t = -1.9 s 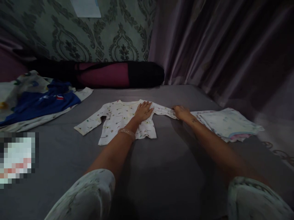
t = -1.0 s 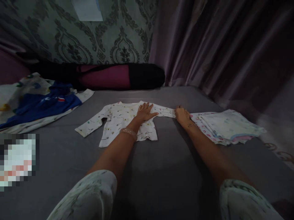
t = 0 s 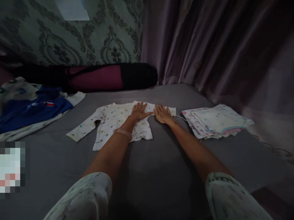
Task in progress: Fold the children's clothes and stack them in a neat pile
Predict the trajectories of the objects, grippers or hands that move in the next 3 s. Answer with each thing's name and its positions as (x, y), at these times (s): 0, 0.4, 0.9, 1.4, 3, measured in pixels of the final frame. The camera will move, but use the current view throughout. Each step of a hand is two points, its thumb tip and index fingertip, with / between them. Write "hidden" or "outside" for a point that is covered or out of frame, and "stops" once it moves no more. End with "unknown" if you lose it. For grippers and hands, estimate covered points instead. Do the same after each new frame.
white patterned long-sleeve baby shirt: (123, 123) (123, 123) (127, 122) (128, 122) (131, 118)
left hand: (152, 113)/(146, 104) (153, 112)/(146, 104) (134, 122)/(130, 113) (120, 129)/(119, 119) unknown
right hand: (155, 110)/(155, 106) (163, 111)/(162, 106) (136, 107)/(140, 102) (135, 106)/(139, 102) (102, 111)/(104, 106)

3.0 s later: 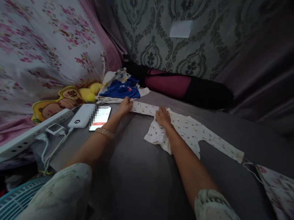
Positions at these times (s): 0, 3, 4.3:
right hand: (157, 111)/(160, 107) (197, 161)/(204, 171) (174, 146)/(173, 150)

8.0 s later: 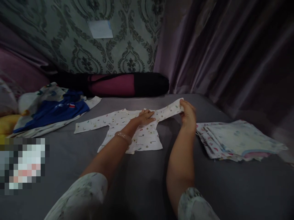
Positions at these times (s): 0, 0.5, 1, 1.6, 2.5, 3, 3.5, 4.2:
right hand: (179, 100)/(180, 101) (166, 96)/(166, 98) (147, 100)/(148, 102) (133, 111)/(133, 111) (133, 116)/(137, 112) (140, 115)/(147, 111) (145, 115)/(153, 111) (135, 117)/(135, 112)

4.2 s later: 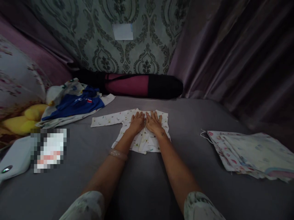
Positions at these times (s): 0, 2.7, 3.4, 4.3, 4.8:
left hand: (144, 119)/(145, 114) (97, 109)/(95, 109) (118, 101)/(114, 99) (122, 106)/(122, 102) unknown
right hand: (147, 118)/(147, 112) (124, 119)/(127, 115) (138, 110)/(137, 110) (147, 115)/(146, 114) (153, 116)/(153, 116)

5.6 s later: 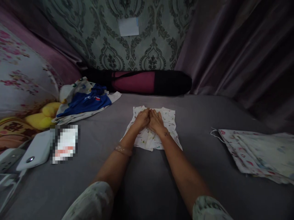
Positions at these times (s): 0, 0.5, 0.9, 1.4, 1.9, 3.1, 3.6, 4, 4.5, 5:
left hand: (148, 115)/(151, 109) (147, 115)/(144, 110) (144, 114)/(139, 109) (143, 114)/(139, 109) (137, 112)/(134, 108) (141, 138)/(141, 127) (135, 145)/(135, 133) (130, 147)/(133, 140) (120, 147)/(133, 141) unknown
right hand: (148, 120)/(148, 111) (151, 117)/(153, 111) (157, 116)/(160, 111) (157, 115)/(159, 111) (160, 115)/(162, 110) (156, 139)/(155, 129) (164, 153)/(159, 142) (173, 154)/(165, 148) (181, 154)/(166, 149) (181, 151)/(168, 148)

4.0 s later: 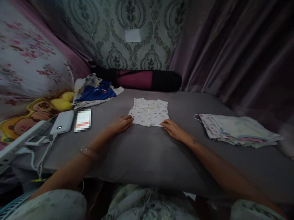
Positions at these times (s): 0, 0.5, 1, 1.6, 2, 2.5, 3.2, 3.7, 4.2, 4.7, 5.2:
white patterned long-sleeve baby shirt: (149, 112) (149, 113) (149, 113) (149, 112) (150, 107) (151, 104) stops
left hand: (133, 123)/(135, 121) (125, 124)/(135, 122) unknown
right hand: (164, 128)/(159, 126) (171, 128)/(159, 126) (170, 127)/(161, 126) (166, 124)/(162, 125) (165, 110)/(165, 110) (165, 101)/(164, 100) (166, 101)/(168, 104) (158, 100)/(158, 98) (154, 103)/(152, 101) (155, 105)/(152, 106) (154, 101)/(153, 103)

